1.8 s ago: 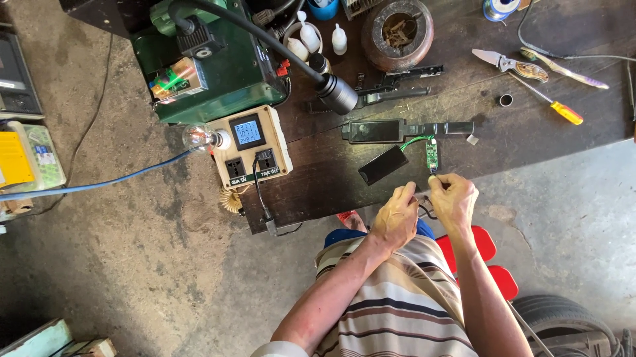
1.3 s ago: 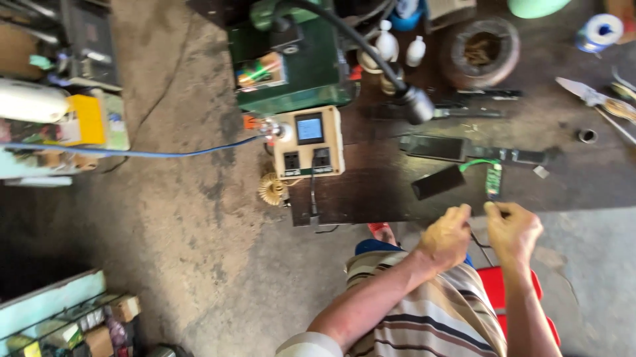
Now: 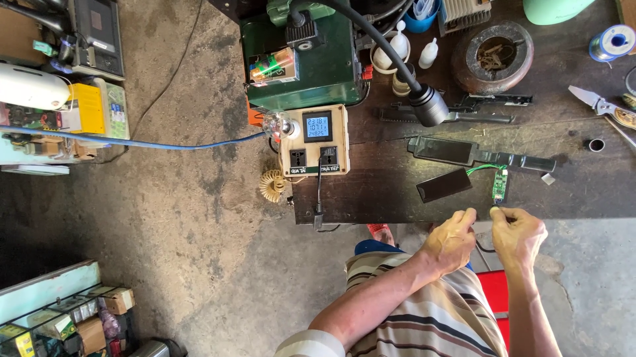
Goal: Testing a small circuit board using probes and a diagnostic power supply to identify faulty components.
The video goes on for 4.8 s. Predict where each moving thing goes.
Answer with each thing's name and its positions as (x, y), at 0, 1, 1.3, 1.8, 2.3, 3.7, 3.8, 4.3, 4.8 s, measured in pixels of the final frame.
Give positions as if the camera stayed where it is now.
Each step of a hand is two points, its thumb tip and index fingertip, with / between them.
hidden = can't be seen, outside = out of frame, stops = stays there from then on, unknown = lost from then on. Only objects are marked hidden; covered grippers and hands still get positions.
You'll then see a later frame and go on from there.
black cable with plug: (489, 223) (486, 222) (488, 225) (488, 222) (489, 222) (499, 209) stops
left hand: (465, 240)/(460, 244) (464, 243)/(469, 221) (463, 237)/(471, 236) (464, 244)/(456, 249) (464, 236)/(473, 229) (473, 219)/(503, 195) (474, 218)/(503, 196) (480, 211)/(504, 195) (481, 211)/(505, 195)

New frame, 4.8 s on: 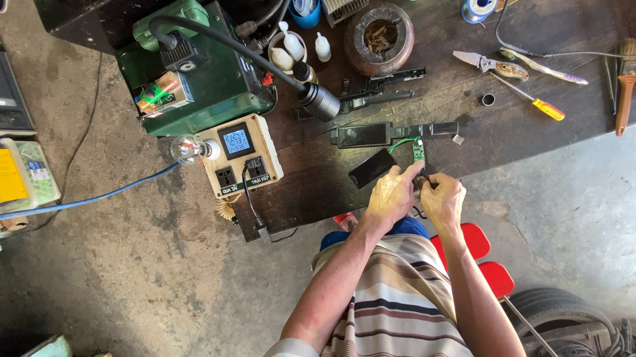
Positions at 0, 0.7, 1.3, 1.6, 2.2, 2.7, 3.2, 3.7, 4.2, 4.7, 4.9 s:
black cable with plug: (424, 178) (425, 178) (425, 177) (425, 177) (425, 177) (424, 177) (418, 188) stops
left hand: (406, 184)/(423, 165) (406, 185)/(423, 166) (406, 185)/(423, 164) (406, 185)/(424, 164) (408, 186)/(424, 164) (407, 189)/(420, 163) (404, 207)/(407, 200) (402, 207)/(406, 208) (402, 206)/(405, 209) (407, 210)/(407, 202) (409, 218)/(409, 201)

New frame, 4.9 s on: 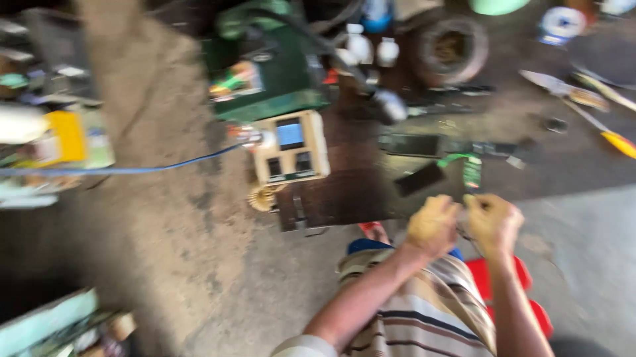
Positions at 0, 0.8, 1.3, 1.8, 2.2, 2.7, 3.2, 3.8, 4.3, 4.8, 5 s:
left hand: (451, 236)/(453, 218) (453, 208)/(473, 181) (455, 205)/(475, 184) (456, 202)/(475, 185) (457, 202)/(477, 183) (450, 212)/(453, 202) (450, 228)/(451, 222) stops

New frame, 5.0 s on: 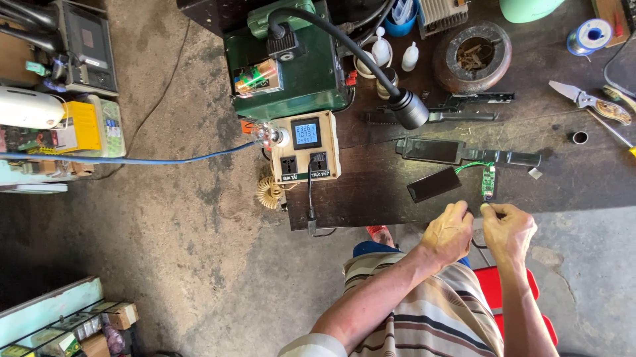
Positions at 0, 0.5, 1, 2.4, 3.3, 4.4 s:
black cable with plug: (480, 216) (482, 215) (481, 216) (491, 205) stops
left hand: (466, 230)/(465, 227) (470, 233)/(467, 225) (467, 232)/(466, 226) (474, 211)/(495, 192) (471, 211)/(483, 196) (472, 216)/(490, 191)

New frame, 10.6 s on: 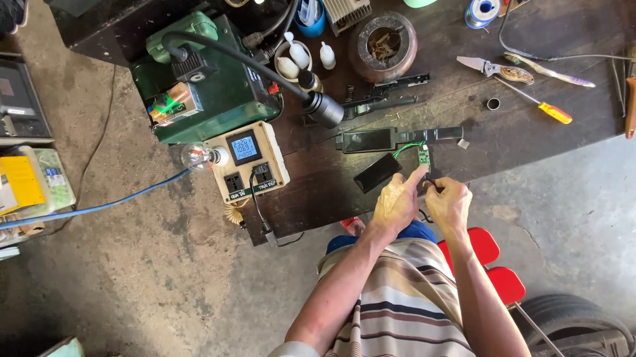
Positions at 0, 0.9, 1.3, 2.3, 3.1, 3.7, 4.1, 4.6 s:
left hand: (412, 192)/(428, 168) (412, 190)/(426, 168) (412, 191)/(427, 166) (413, 190)/(426, 170) (409, 195)/(411, 182) stops

